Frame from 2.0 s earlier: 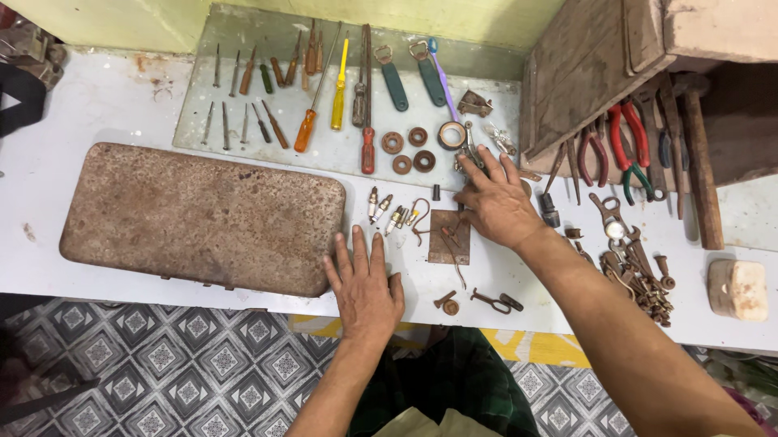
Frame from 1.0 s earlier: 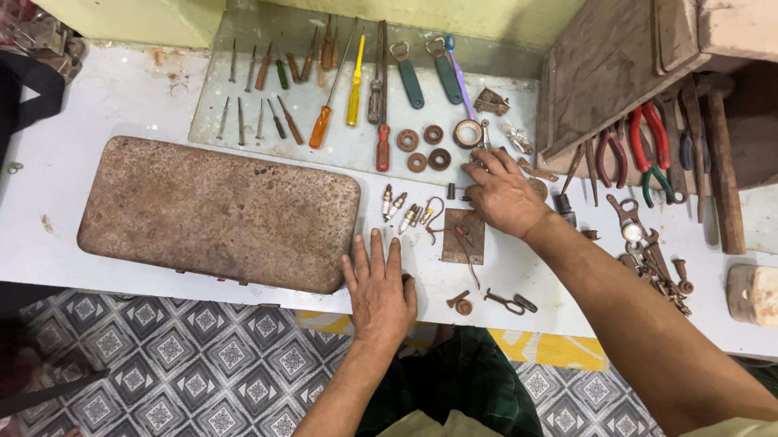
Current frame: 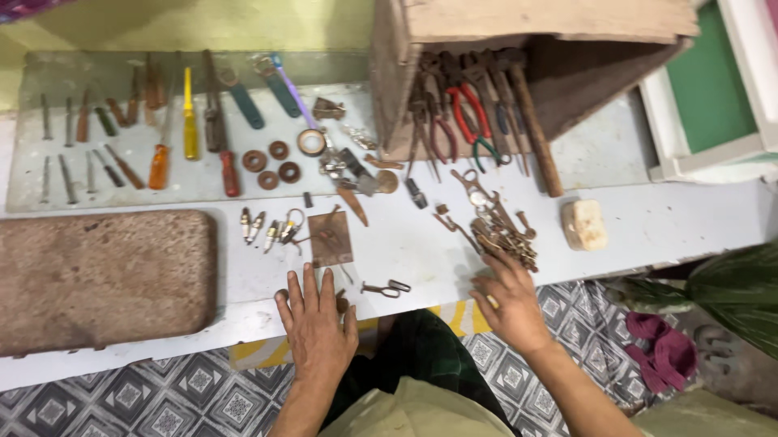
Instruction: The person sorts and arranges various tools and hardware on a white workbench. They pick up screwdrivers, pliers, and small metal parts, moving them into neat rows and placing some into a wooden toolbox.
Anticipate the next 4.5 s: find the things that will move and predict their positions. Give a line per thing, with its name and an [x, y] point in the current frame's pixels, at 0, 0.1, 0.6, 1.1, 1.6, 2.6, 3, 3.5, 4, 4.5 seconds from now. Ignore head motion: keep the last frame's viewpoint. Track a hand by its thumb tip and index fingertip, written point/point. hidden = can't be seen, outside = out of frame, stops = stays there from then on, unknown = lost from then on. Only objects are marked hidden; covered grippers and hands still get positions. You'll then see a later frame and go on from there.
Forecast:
small stained white plastic container: [583, 225] [583, 225] [583, 225] [591, 228] [644, 200] outside outside stops
left hand: [352, 308]/[324, 272] [371, 312]/[348, 274] [411, 322]/[402, 273] [482, 314]/[461, 266] [565, 244]/[561, 188] [591, 108]/[604, 13] [531, 217]/[518, 156] [493, 288]/[477, 242] [495, 290]/[476, 237] [510, 274]/[501, 224]
right hand: [474, 294]/[476, 282] [510, 297]/[514, 284] [561, 292]/[569, 279] [587, 252]/[612, 233] [643, 225]/[671, 206] outside [611, 212]/[620, 197] [560, 249]/[561, 242] [522, 230]/[528, 226] [524, 221]/[528, 217]

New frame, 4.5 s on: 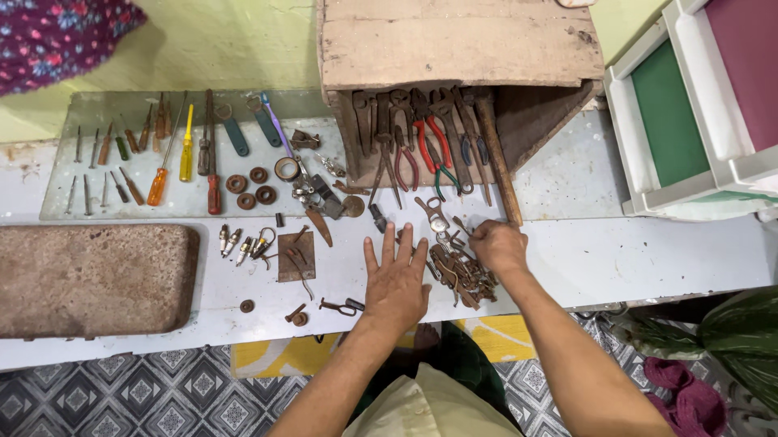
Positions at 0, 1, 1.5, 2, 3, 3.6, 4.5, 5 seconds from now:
rusty brown open-end wrench: [466, 229] outside outside stops
pile of rusty screws and bolts: [463, 272] [463, 272] [463, 272] [463, 272] [452, 262] [479, 241] [482, 240] [475, 245]
left hand: [427, 287]/[422, 239] [418, 222]/[397, 155] [404, 267]/[381, 199] [391, 328]/[367, 267] [395, 342]/[371, 282] [392, 341]/[368, 286] [391, 337]/[364, 284] [401, 313]/[382, 257]
right hand: [471, 240]/[476, 236] outside [489, 225]/[517, 163] [484, 299]/[508, 248] [446, 281]/[441, 260] [482, 257]/[480, 241] [446, 251]/[450, 235] [441, 244]/[444, 235]

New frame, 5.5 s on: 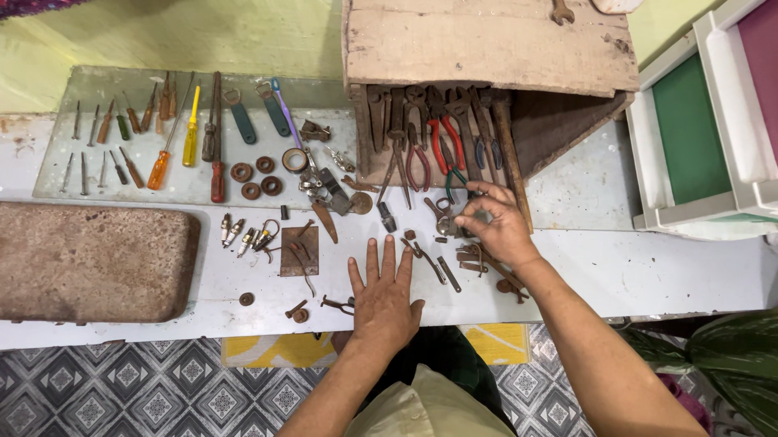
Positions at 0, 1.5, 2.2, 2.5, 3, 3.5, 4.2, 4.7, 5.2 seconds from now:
silver open-end wrench: [477, 218] [511, 22] outside outside stops
rusty metal bottle opener: hidden hidden hidden hidden hidden [448, 202] [441, 228] [456, 219] [588, 32]
left hand: [419, 304]/[404, 247] [452, 215]/[441, 183] [400, 266]/[382, 223] [391, 259]/[365, 209] [396, 300]/[367, 248] [382, 301]/[358, 252] [369, 313]/[349, 272] [364, 308]/[343, 269] [434, 238]/[408, 157]
right hand: [456, 223]/[463, 218] [513, 63]/[526, 48] outside [492, 190]/[497, 174] [455, 242]/[441, 230] [456, 216]/[458, 216] [450, 233]/[451, 230] [468, 234]/[470, 229] [585, 65]/[596, 54]

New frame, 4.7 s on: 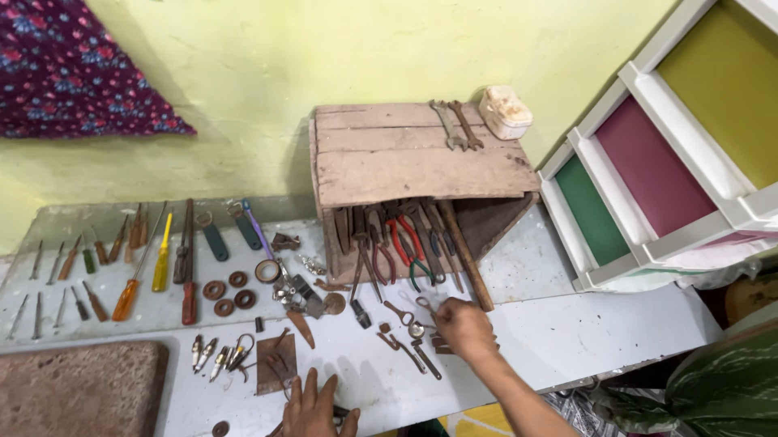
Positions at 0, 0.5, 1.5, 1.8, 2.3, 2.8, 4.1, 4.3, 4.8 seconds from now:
rusty metal bottle opener: [428, 307] [489, 163] stops
rusty metal bottle opener: [400, 313] [400, 313] [400, 313] [400, 313] [389, 325] [376, 325] [461, 164] [461, 173] [464, 168]
left hand: [356, 412]/[329, 375] [413, 324]/[382, 261] [386, 359]/[356, 304] [379, 366]/[358, 318] [375, 393]/[352, 342] [367, 353]/[348, 322] [408, 333]/[363, 278] [403, 342]/[359, 287] [338, 434]/[290, 388]
right hand: [441, 320]/[441, 315] [496, 180]/[501, 172] [473, 240]/[473, 236] [426, 329]/[428, 315] [402, 327]/[406, 321] [399, 318]/[397, 310] [467, 184]/[467, 174] [469, 188]/[464, 175] [521, 389]/[519, 368]

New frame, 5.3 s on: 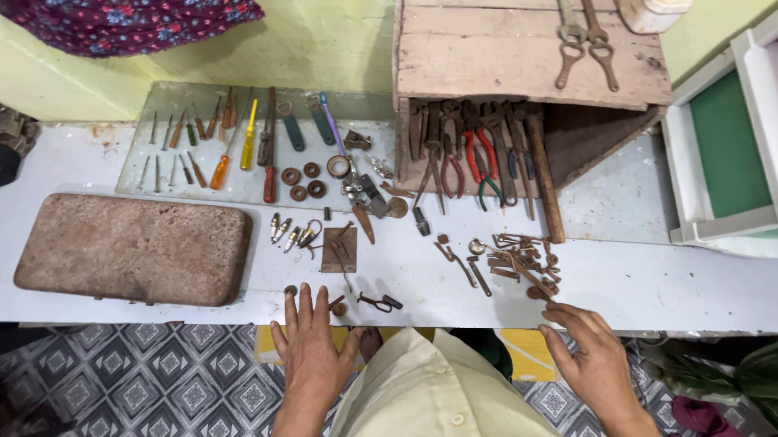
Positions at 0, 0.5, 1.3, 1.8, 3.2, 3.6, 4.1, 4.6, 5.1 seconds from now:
black and grey cylindrical part: [421, 221] [421, 221] [429, 201] outside outside stops
rusty flat knife blade: [363, 222] [363, 222] [363, 222] [363, 222] [363, 222] [363, 222] [363, 222] [354, 224] [356, 206]
left hand: [360, 333]/[321, 285] [356, 309]/[329, 251] [413, 252]/[409, 185] [428, 258]/[411, 193] [343, 345]/[336, 309] [311, 352]/[299, 319] [285, 335]/[267, 288] [289, 337]/[272, 292] [303, 263]/[295, 235]
right hand: [543, 330]/[548, 312] [400, 240]/[420, 227] [424, 209]/[437, 205] outside [423, 318]/[424, 293] [378, 319]/[378, 299] [341, 243]/[354, 233] [359, 236]/[364, 237] [362, 228]/[358, 231]

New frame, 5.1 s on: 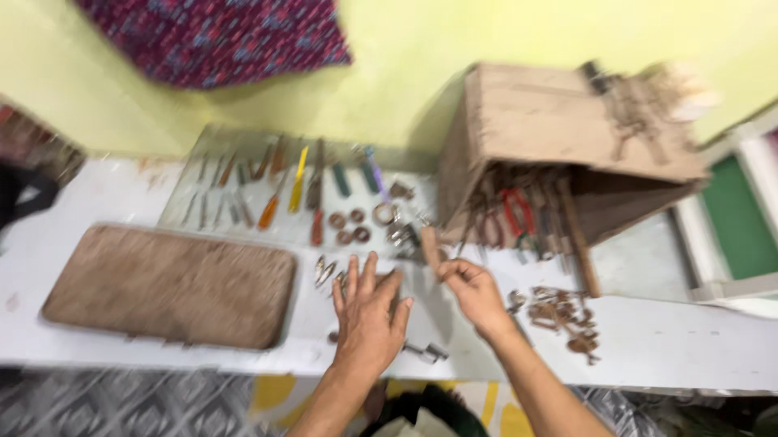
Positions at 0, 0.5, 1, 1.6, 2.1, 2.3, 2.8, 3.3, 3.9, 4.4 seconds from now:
rusty flat knife blade: [432, 250] [546, 186] [617, 184] [702, 131] [724, 143] stops
pile of rusty screws and bolts: [564, 320] [564, 320] [564, 320] [564, 320] [564, 320] [564, 320] [564, 320] [577, 308] [567, 304] [585, 308]
left hand: [408, 303]/[398, 275] [546, 203]/[538, 202] [584, 220]/[570, 207] [546, 282]/[532, 261] [559, 296]/[543, 240] [527, 338]/[501, 280] [493, 379]/[471, 320] [488, 370]/[451, 311] [501, 375]/[470, 318] [482, 371]/[445, 318]
right hand: [445, 272]/[439, 274] [552, 226]/[561, 210] [622, 210]/[632, 202] [701, 149]/[711, 149] [623, 277]/[653, 231] [584, 371]/[598, 325] [601, 362]/[608, 338] [587, 336]/[593, 322] [581, 323]/[575, 312] [607, 334]/[608, 314]

